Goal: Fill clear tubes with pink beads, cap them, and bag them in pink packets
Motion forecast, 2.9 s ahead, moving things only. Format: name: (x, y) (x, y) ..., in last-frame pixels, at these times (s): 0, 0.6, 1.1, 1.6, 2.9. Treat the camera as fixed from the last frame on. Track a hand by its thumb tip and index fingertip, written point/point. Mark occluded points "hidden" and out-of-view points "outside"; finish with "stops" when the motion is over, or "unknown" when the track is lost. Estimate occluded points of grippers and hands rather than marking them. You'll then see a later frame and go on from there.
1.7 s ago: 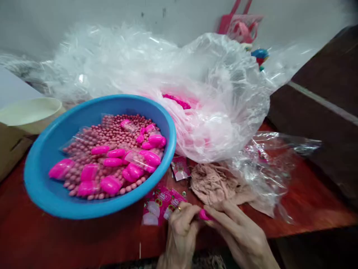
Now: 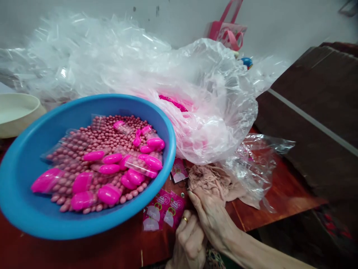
clear bead tube with pink cap: hidden (203, 216) (211, 233) hidden (213, 248)
left hand: (201, 228)/(214, 220) (203, 223)/(206, 221) (208, 225)/(215, 232) (199, 229)/(213, 220) unknown
right hand: (190, 193)/(193, 208) (234, 185)/(214, 189) (208, 197)/(199, 205) (195, 206)/(189, 208) (192, 210)/(195, 226)

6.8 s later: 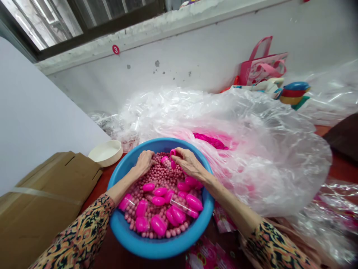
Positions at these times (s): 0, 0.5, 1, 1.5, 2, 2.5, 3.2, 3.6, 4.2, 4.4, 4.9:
clear tube of pink beads: hidden (153, 157) (173, 225) outside outside outside hidden hidden outside outside outside
pink flip cap: (173, 156) (176, 156) (189, 178) (235, 263) outside outside hidden hidden outside outside outside
right hand: (168, 156)/(168, 154) (171, 151)/(170, 149) (191, 180)/(185, 177) outside/(232, 265) outside outside (246, 267)/(237, 268) (227, 264)/outside (247, 242)/(237, 257) (264, 247)/(251, 268) outside

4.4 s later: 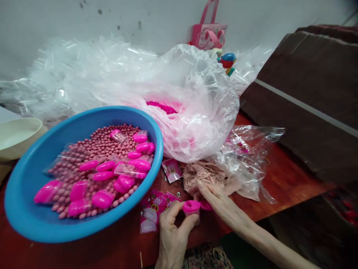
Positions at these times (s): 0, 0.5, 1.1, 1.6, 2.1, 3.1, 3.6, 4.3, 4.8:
clear tube of pink beads: (192, 215) (190, 216) (190, 218) (191, 212) (193, 213) (200, 222) (196, 224) (190, 227) (188, 242)
pink flip cap: (192, 207) (190, 206) (194, 210) (193, 207) (194, 207) (203, 219) (201, 222) (187, 209) (186, 229)
left hand: (193, 213)/(195, 209) (194, 212)/(195, 211) (193, 225)/(187, 208) (195, 212)/(199, 208) (192, 211)/(200, 214) (196, 216)/(207, 224) (193, 218)/(207, 229) (192, 221)/(184, 195) (189, 241)/(189, 219)
right hand: (196, 179)/(189, 197) (192, 204)/(185, 208) (198, 208)/(183, 202) (200, 216)/(195, 195) (208, 216)/(195, 199) (203, 205)/(201, 222) (196, 203)/(188, 205) (190, 241)/(187, 199) (195, 248)/(196, 225)

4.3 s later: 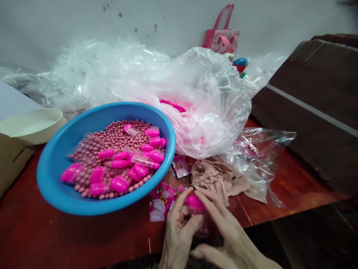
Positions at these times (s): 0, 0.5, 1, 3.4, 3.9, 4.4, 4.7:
clear tube of pink beads: (198, 220) (195, 233) (168, 142) hidden (136, 132) stops
pink flip cap: (195, 203) (194, 221) (169, 126) hidden (139, 125) stops
left hand: (202, 213)/(192, 190) (199, 229)/(197, 212) (116, 172)/(118, 157) (138, 132)/(143, 136) (129, 129)/(136, 125) (84, 142)/(89, 138) (90, 142)/(93, 140)
right hand: (198, 231)/(197, 191) (203, 238)/(206, 215) (164, 147)/(173, 112) unknown

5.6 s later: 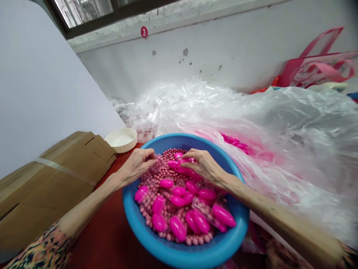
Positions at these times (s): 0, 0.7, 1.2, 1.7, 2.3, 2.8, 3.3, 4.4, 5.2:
clear tube of pink beads: (157, 162) (175, 179) (188, 205) (215, 242) (224, 258) outside outside outside outside
pink flip cap: (182, 164) (187, 170) (209, 186) (225, 216) (233, 251) outside outside outside outside
left hand: (157, 160)/(155, 165) (186, 186)/(174, 167) (198, 213)/(192, 203) (220, 253)/(226, 240) outside/(243, 268) outside outside outside outside
right hand: (182, 164)/(182, 166) (191, 180)/(188, 177) (216, 190)/(211, 194) (234, 219)/(229, 229) (264, 266)/outside outside outside outside outside

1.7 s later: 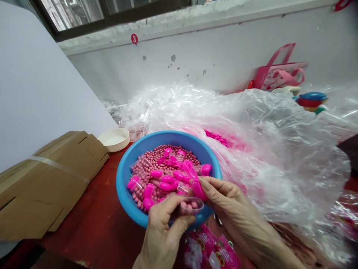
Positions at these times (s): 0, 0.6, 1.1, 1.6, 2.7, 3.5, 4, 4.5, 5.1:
clear tube of pink beads: (190, 206) (196, 216) (221, 247) outside outside outside outside outside hidden
pink flip cap: (194, 182) (198, 205) (223, 227) (243, 255) outside outside outside outside outside
left hand: (194, 213)/(198, 203) (198, 226)/(208, 219) (229, 254)/(233, 246) outside/(253, 267) outside outside outside outside outside
right hand: (199, 181)/(197, 191) (216, 208)/(205, 226) (243, 245)/(232, 257) outside/(253, 248) outside/(249, 248) outside/(256, 267) (294, 248)/(241, 241) (281, 254)/(265, 245) (249, 263)/(234, 244)

